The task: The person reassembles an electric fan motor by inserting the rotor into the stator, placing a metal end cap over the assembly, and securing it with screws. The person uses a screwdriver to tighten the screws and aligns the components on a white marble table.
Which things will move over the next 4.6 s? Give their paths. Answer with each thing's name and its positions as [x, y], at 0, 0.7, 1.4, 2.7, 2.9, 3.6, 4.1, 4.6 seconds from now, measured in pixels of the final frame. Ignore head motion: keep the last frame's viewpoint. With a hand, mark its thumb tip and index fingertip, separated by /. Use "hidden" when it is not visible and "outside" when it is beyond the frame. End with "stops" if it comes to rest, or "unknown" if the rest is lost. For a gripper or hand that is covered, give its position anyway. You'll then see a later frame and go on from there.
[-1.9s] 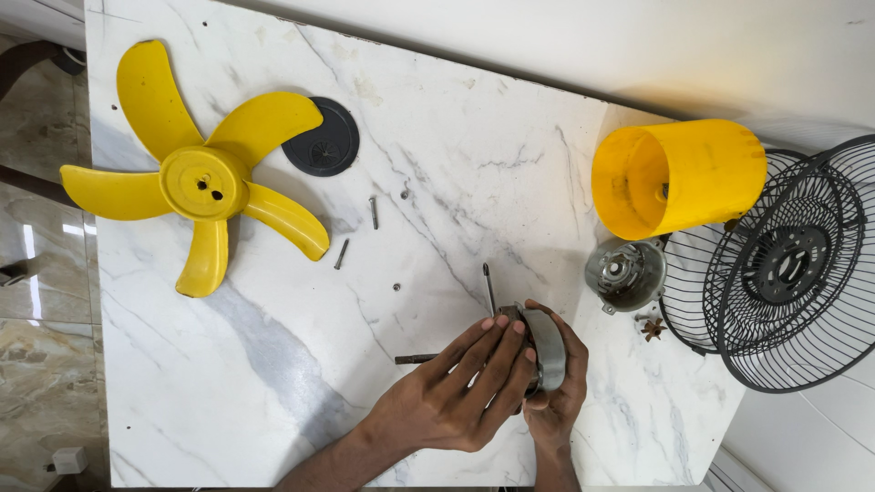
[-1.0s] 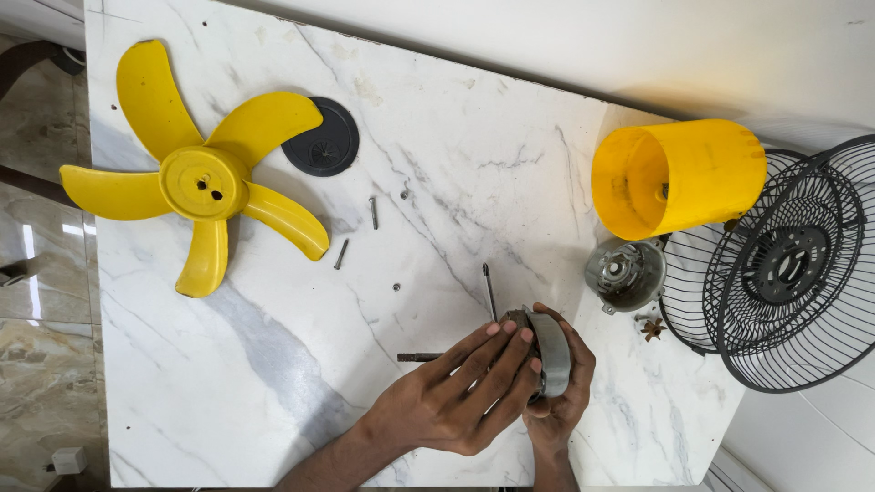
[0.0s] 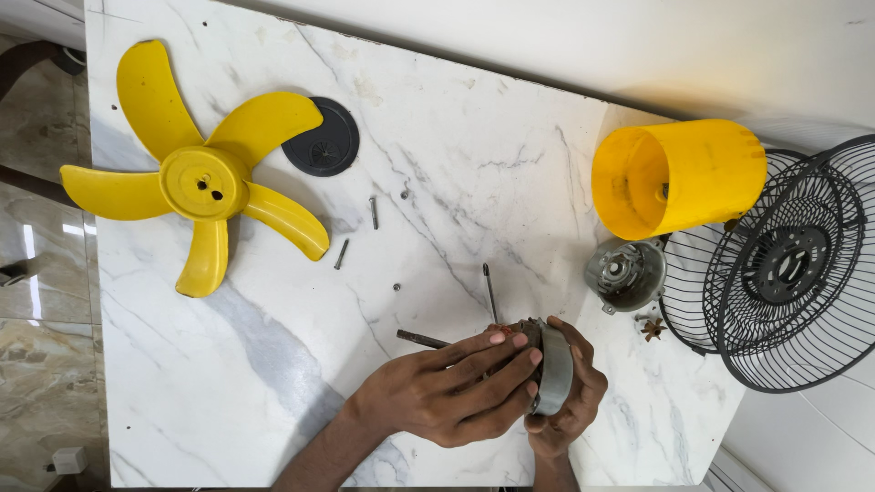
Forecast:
fan motor assembly with copper windings and shaft: [533, 365] [534, 362] [532, 358] [533, 335] [534, 336] [552, 346] [545, 345] [538, 347]
left hand: [520, 406]/[526, 382] [519, 405]/[523, 377] [523, 410]/[529, 381] [551, 393]/[569, 360] [548, 401]/[569, 363] [523, 364]/[514, 304] [528, 369]/[509, 299] [535, 383]/[504, 306]
right hand: [531, 421]/[573, 347] [519, 412]/[574, 353] [526, 407]/[571, 350] [568, 375]/[556, 333] [564, 378]/[552, 334] [605, 376]/[568, 330] [583, 390]/[557, 331] [582, 380]/[555, 329]

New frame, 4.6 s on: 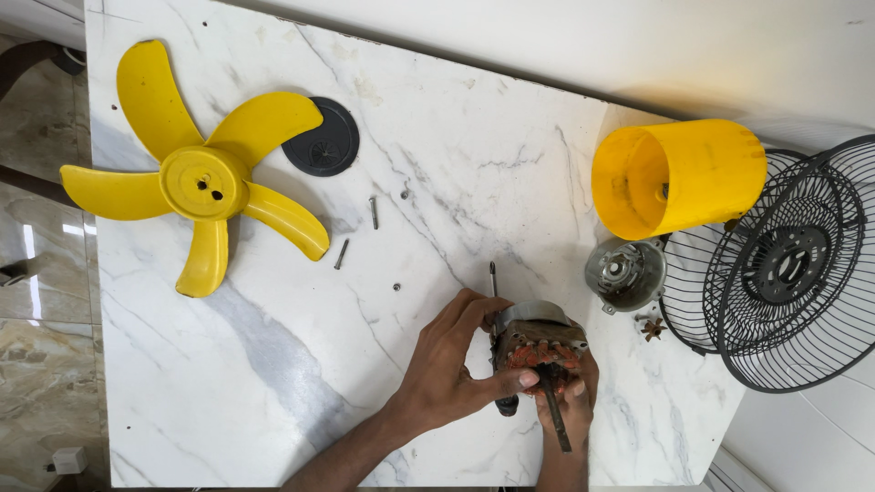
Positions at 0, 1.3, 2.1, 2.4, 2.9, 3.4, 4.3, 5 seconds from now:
fan motor assembly with copper windings and shaft: [539, 347] [551, 337] [565, 337] [564, 338] [587, 343] [556, 365] [597, 374] [606, 349]
left hand: [536, 383]/[505, 306] [533, 383]/[537, 365] [550, 408]/[532, 397] [535, 402]/[548, 383] [481, 349]/[495, 318] [489, 325]/[491, 310] [510, 363]/[513, 351] [535, 395]/[536, 324]
right hand: [583, 380]/[555, 329] [593, 391]/[585, 335] [603, 383]/[571, 326] [575, 386]/[559, 352] [532, 352]/[622, 343] [532, 363]/[613, 391] [535, 373]/[636, 354] [637, 392]/[616, 313]

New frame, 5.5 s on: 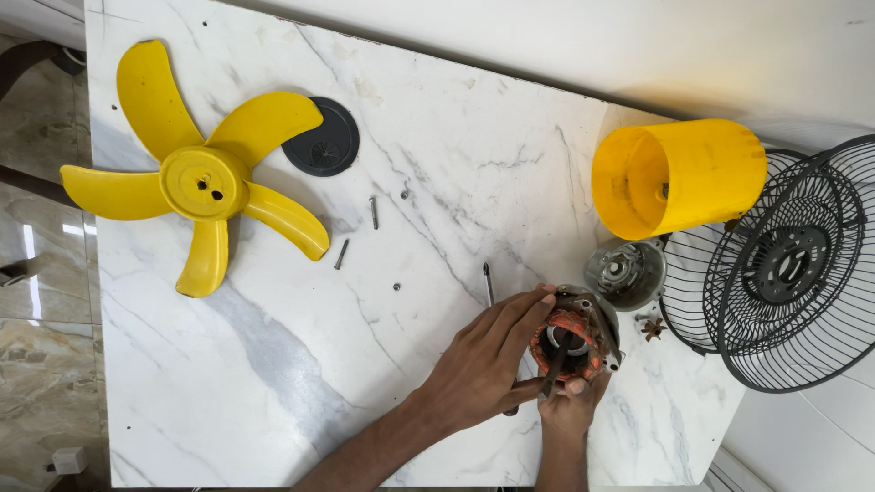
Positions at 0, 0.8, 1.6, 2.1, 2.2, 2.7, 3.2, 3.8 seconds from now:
fan motor assembly with copper windings and shaft: [574, 338] [582, 322] [576, 322] [561, 323] [557, 327] [543, 338] [521, 328] [490, 308]
left hand: [550, 394]/[545, 295] [590, 364]/[555, 270] [581, 368]/[558, 277] [571, 373]/[553, 263] [566, 381]/[548, 270] [541, 386]/[525, 285] [518, 364]/[504, 295] [515, 362]/[468, 264]
right hand: [576, 380]/[575, 320] [586, 354]/[591, 312] [593, 358]/[584, 308] [573, 333]/[594, 311] [570, 337]/[587, 315] [562, 347]/[567, 324] [560, 380]/[573, 315] [521, 351]/[538, 325]

